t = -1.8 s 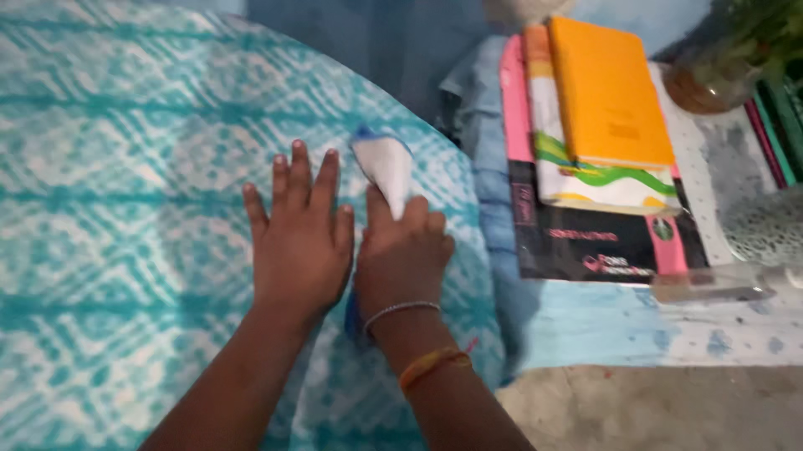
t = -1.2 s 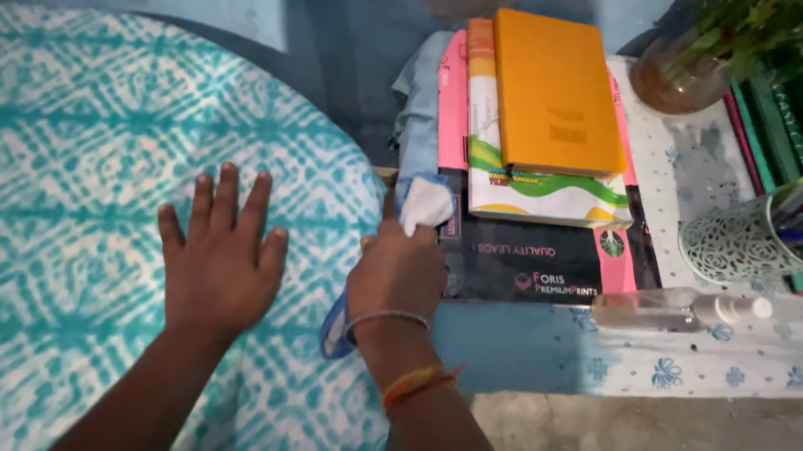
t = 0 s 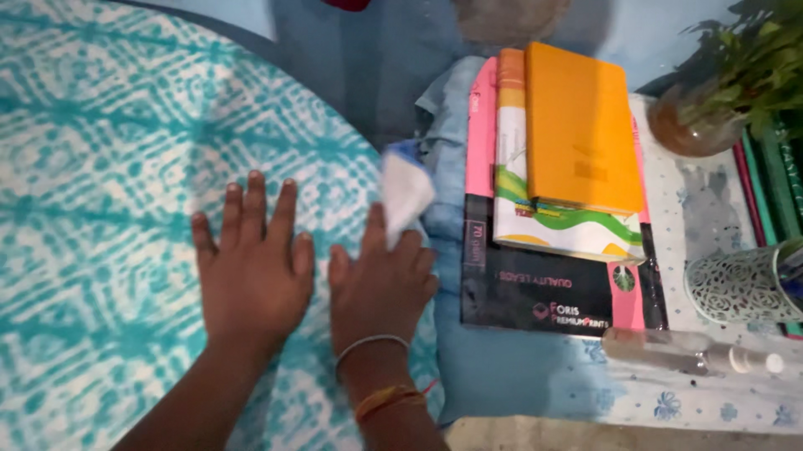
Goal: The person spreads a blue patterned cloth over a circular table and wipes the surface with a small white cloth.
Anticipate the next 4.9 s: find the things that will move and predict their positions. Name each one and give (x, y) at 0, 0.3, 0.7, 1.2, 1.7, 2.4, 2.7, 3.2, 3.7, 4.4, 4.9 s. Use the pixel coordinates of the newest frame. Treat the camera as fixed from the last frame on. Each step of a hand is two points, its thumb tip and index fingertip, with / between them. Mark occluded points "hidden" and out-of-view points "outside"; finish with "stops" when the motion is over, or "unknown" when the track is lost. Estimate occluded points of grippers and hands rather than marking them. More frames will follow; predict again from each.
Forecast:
small white cloth with blue checked border: (401, 207) (447, 246) (418, 250) (329, 240) (246, 260) (281, 209) (168, 185) (312, 187) (354, 147) (281, 87) (283, 89)
left hand: (301, 241)/(283, 186) (306, 240)/(286, 186) (270, 223)/(250, 172) (288, 261)/(267, 215) (191, 258)/(159, 204) (128, 257)/(102, 202) (123, 252)/(106, 201) (134, 214)/(124, 157) (152, 221)/(141, 162) (162, 207)/(152, 150) (188, 121)/(187, 72)
right hand: (335, 254)/(379, 207) (365, 258)/(424, 237) (384, 268)/(393, 247) (342, 278)/(330, 239) (236, 307)/(217, 272) (277, 247)/(277, 206) (148, 238)/(138, 191) (276, 224)/(279, 197) (321, 178)/(334, 144) (271, 136)/(273, 84) (268, 140)/(276, 89)

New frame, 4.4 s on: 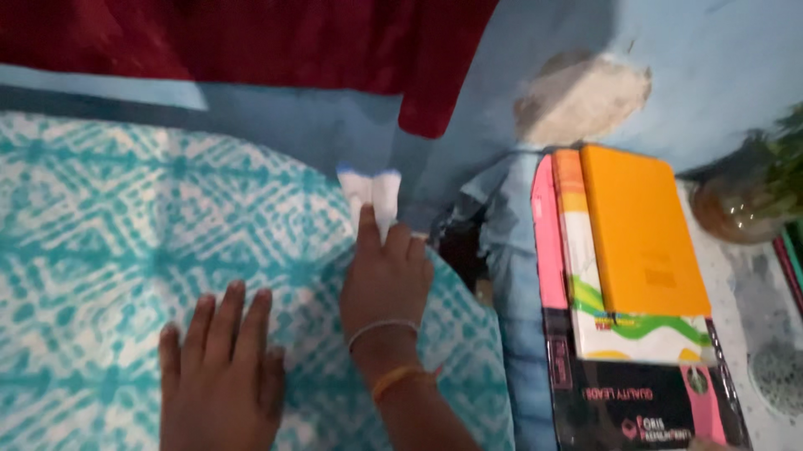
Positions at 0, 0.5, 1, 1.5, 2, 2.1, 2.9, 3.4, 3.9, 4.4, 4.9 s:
small white cloth with blue checked border: (379, 208) (380, 210) (277, 235) outside (4, 307) outside (31, 299) (62, 292) (17, 281) outside outside
left hand: (277, 348)/(261, 289) (284, 247)/(276, 195) (238, 238)/(227, 182) outside outside outside outside outside outside outside outside
right hand: (369, 255)/(372, 206) (367, 260)/(375, 210) (241, 273)/(256, 234) outside outside outside outside (9, 365)/(17, 306) outside outside outside

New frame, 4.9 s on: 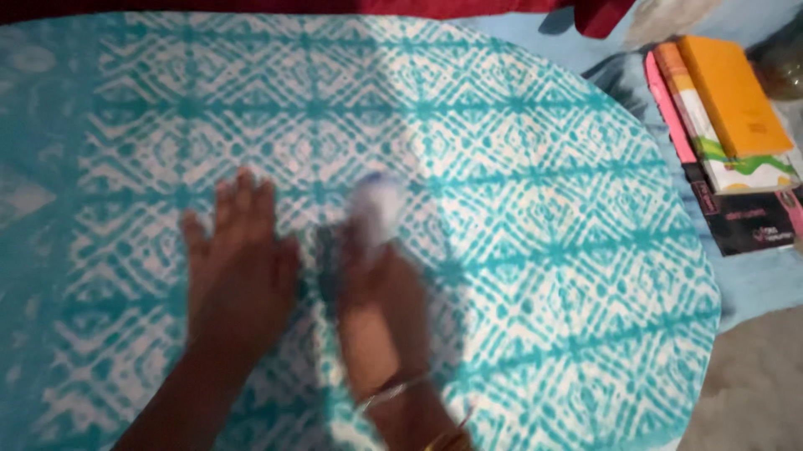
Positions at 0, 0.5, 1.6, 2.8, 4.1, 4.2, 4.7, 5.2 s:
small white cloth with blue checked border: (376, 218) (286, 384) hidden outside (611, 416) (602, 411) (530, 421) (634, 413)
left hand: (290, 242)/(261, 186) (157, 349)/(124, 288) outside outside/(62, 387) (365, 348)/(346, 285) (367, 362)/(342, 284) (328, 349)/(345, 279) (316, 349)/(349, 270)
right hand: (350, 263)/(357, 253) (351, 340)/(351, 295) outside/(185, 416) outside/(274, 421) (472, 367)/(464, 324) (467, 372)/(460, 330) (412, 373)/(415, 317) (523, 374)/(535, 324)

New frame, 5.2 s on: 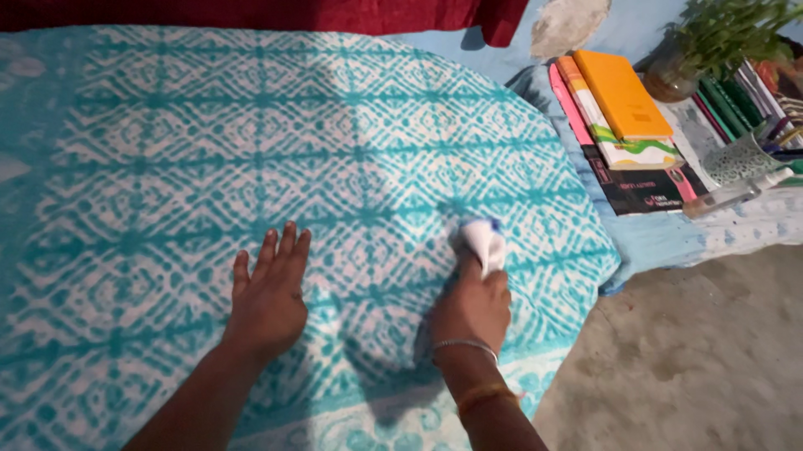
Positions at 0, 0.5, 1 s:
small white cloth with blue checked border: (484, 253) (425, 315) (425, 315)
left hand: (284, 293)/(306, 227) (281, 267)/(281, 204) outside
right hand: (453, 293)/(460, 254) (335, 275)/(362, 209) (36, 166)/outside

